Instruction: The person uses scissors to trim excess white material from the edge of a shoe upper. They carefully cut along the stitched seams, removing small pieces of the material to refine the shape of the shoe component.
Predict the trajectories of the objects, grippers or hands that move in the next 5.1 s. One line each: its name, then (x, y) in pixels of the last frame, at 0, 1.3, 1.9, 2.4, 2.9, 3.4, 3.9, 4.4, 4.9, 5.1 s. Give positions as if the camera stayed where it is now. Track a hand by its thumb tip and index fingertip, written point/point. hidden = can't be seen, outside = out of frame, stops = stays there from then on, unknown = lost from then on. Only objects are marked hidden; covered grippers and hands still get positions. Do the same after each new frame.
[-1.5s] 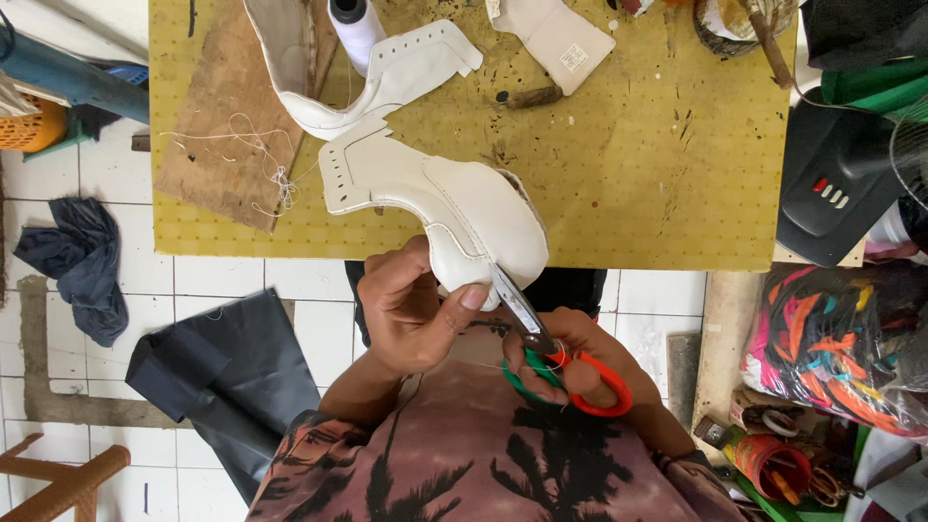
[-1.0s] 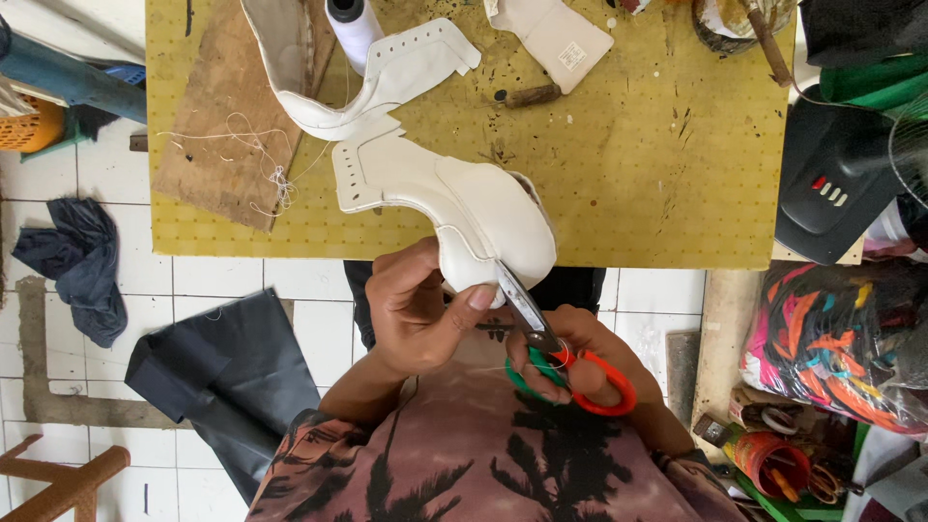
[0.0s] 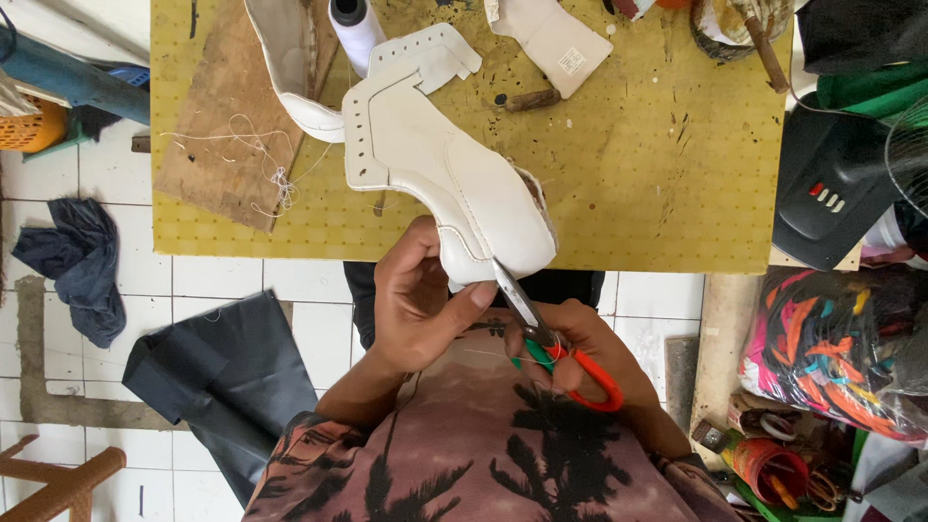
white leather shoe upper: (457, 181) (377, 190) (389, 193) (391, 195) (419, 199) (410, 193) (420, 196) (413, 195) (418, 205) (415, 205)
scissors with orange and green handles: (547, 339) (547, 313) (547, 331) (552, 333) stops
left hand: (484, 285)/(473, 250) (450, 262)/(402, 194) (430, 253)/(419, 212) (438, 251)/(415, 198) (463, 262)/(451, 227) (451, 249)/(437, 207) (461, 257)/(455, 225) (455, 254)/(448, 218) (461, 266)/(455, 235) (459, 264)/(452, 232)
right hand: (559, 389)/(507, 364) (525, 354)/(508, 309) (572, 366)/(502, 348) (570, 368)/(506, 356) (582, 362)/(514, 356) (599, 349)/(513, 358) (583, 357)/(517, 359) (576, 369)/(516, 354) (582, 371)/(514, 362) (574, 371)/(510, 359)

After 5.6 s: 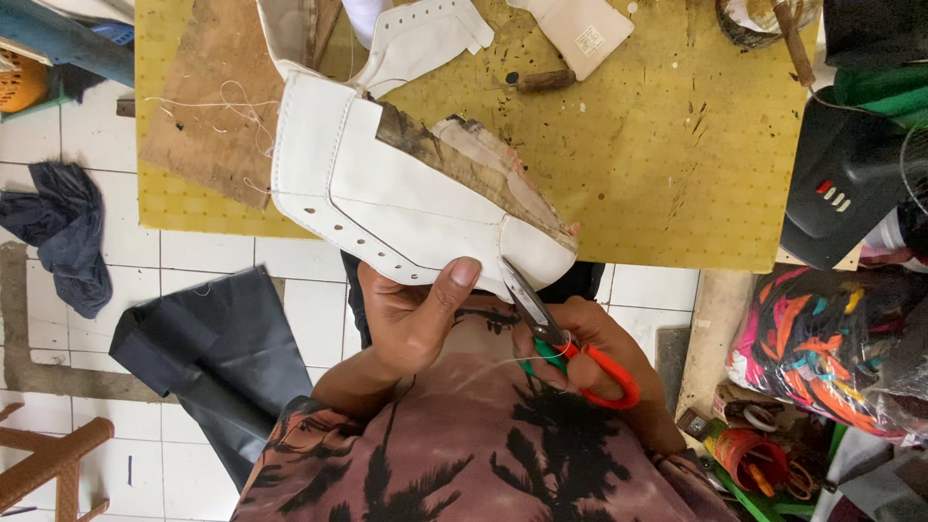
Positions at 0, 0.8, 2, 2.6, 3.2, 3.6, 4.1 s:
white leather shoe upper: (420, 199) (427, 218) (443, 233) (446, 233) (480, 247) (449, 242) (451, 239)
left hand: (463, 260)/(456, 219) (464, 265)/(457, 227) (472, 276)/(460, 233) (480, 277)/(463, 229) (494, 285)/(478, 235) (465, 278)/(461, 253) (451, 277)/(428, 249)
right hand: (578, 373)/(513, 358) (552, 370)/(503, 366) (564, 382)/(512, 367) (557, 372)/(508, 374) (589, 375)/(513, 349) (543, 373)/(501, 359) (574, 379)/(510, 359)

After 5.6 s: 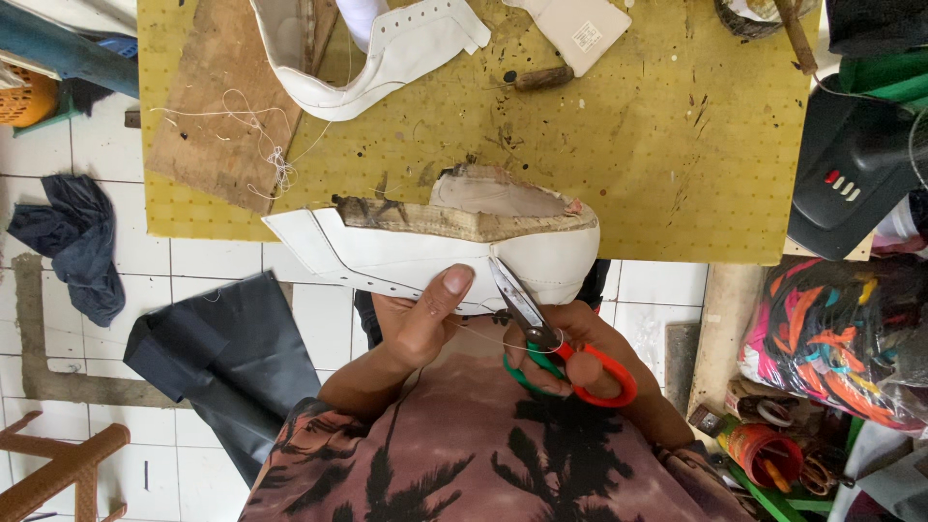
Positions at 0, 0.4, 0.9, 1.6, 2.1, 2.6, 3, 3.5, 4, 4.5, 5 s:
white leather shoe upper: (452, 246) (457, 247) (448, 246) (432, 237) (435, 235) (434, 236) (444, 243) (440, 237) (446, 243) (445, 238) (444, 233)
left hand: (463, 272)/(429, 271) (463, 280)/(437, 235) (455, 277)/(431, 252) (430, 288)/(404, 249) (434, 282)/(404, 241) (440, 274)/(404, 228) (438, 271)/(395, 219) (450, 265)/(408, 214) (447, 271)/(403, 221) (444, 266)/(405, 214) (446, 263)/(414, 221)
right hand: (576, 366)/(509, 362) (564, 376)/(506, 360) (573, 384)/(499, 370) (564, 386)/(503, 367) (572, 380)/(507, 365) (572, 381)/(503, 365) (580, 373)/(504, 357) (576, 374)/(501, 359) (576, 366)/(504, 366) (573, 368)/(499, 360) (563, 364)/(495, 361)

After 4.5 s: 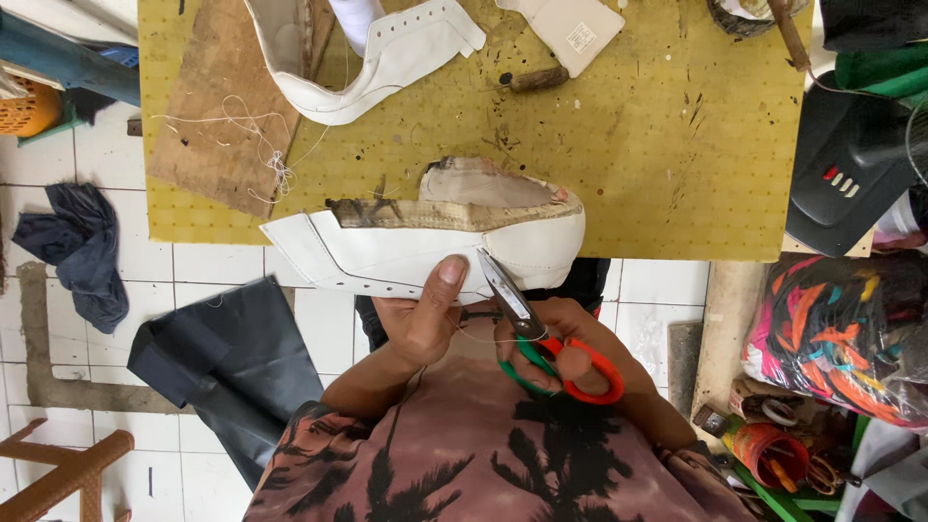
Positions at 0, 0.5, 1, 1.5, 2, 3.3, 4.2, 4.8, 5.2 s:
white leather shoe upper: (442, 239) (442, 234) (438, 233) (447, 232) (451, 236) (462, 234) stops
scissors with orange and green handles: (538, 334) (532, 332) (536, 324) (538, 324) (534, 329) (539, 319) stops
left hand: (442, 267)/(402, 216) (444, 264)/(411, 223) (450, 256)/(415, 236) (462, 266)/(431, 274) (476, 269)/(446, 250) (466, 273)/(439, 232) (464, 267)/(437, 229) stops
right hand: (569, 365)/(496, 359) (559, 361)/(492, 360) (566, 358)/(496, 352) (557, 354)/(497, 352) (569, 362)/(493, 351) (565, 350)/(500, 338) (572, 350)/(496, 341) (550, 348)/(485, 352) (559, 343)/(487, 328)

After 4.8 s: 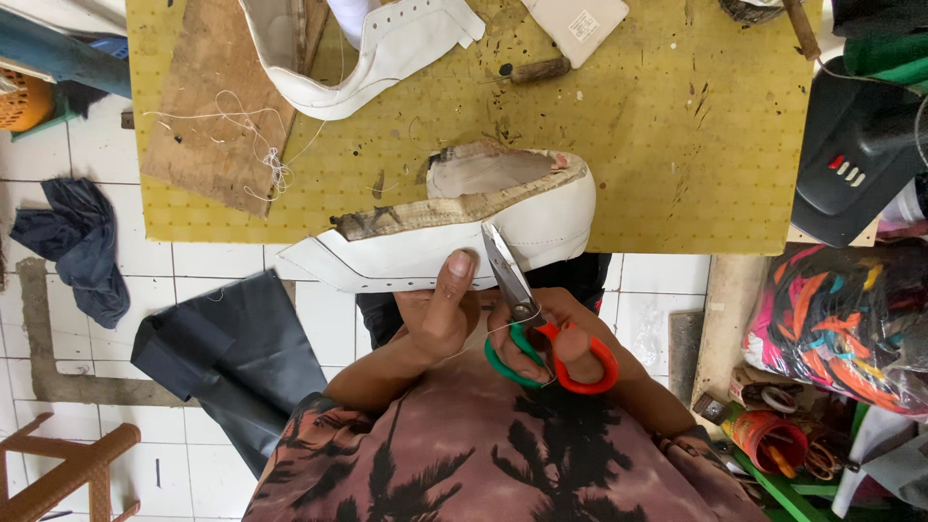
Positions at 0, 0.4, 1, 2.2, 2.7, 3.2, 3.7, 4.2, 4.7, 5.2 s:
white leather shoe upper: (457, 228) (459, 232) (447, 228) (509, 30) (515, 69) (525, 76) (531, 66) stops
scissors with orange and green handles: (534, 318) (537, 318) (542, 307) (585, 95) (577, 131) (589, 131) (596, 123) (592, 129) (593, 121) (596, 117)
left hand: (462, 263)/(436, 225) (463, 263)/(439, 225) (463, 257)/(432, 234) (547, 65)/(541, 18) (552, 92)/(540, 57) (544, 118)/(541, 58) (544, 108)/(549, 66) (544, 111)/(551, 72) (537, 116)/(549, 58) (539, 113)/(546, 58)
right hand: (551, 353)/(485, 355) (560, 345)/(487, 330) (565, 337)/(507, 330) (537, 106)/(564, 74) (540, 122)/(560, 103) (543, 140)/(587, 90) (548, 139)/(592, 73) (544, 149)/(588, 79) (547, 141)/(592, 71) (551, 140)/(592, 67)

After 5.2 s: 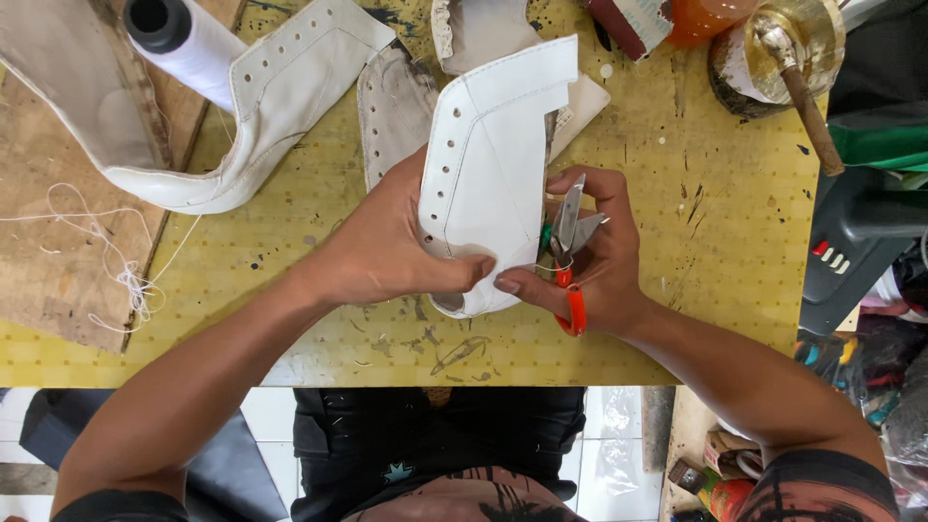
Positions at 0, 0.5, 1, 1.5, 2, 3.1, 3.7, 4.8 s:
white leather shoe upper: (478, 184) (474, 195) (491, 162) (492, 166) (474, 158) (382, 226) (392, 289) (405, 273)
scissors with orange and green handles: (566, 257) (568, 257) (588, 215) (593, 208) (591, 200) (545, 353) (534, 335) (546, 332)
left hand: (488, 259)/(498, 180) (419, 170)/(404, 226) (491, 227)/(480, 233) (464, 281)/(495, 267) (474, 172)/(498, 214) (403, 181)/(355, 232) (463, 270)/(375, 283) (463, 245)/(364, 255)
right hand: (506, 279)/(559, 192) (504, 281)/(559, 202) (524, 244)/(563, 180) (529, 235)/(567, 175) (532, 229)/(565, 166) (581, 407)/(497, 363) (529, 358)/(517, 364) (544, 344)/(532, 365)

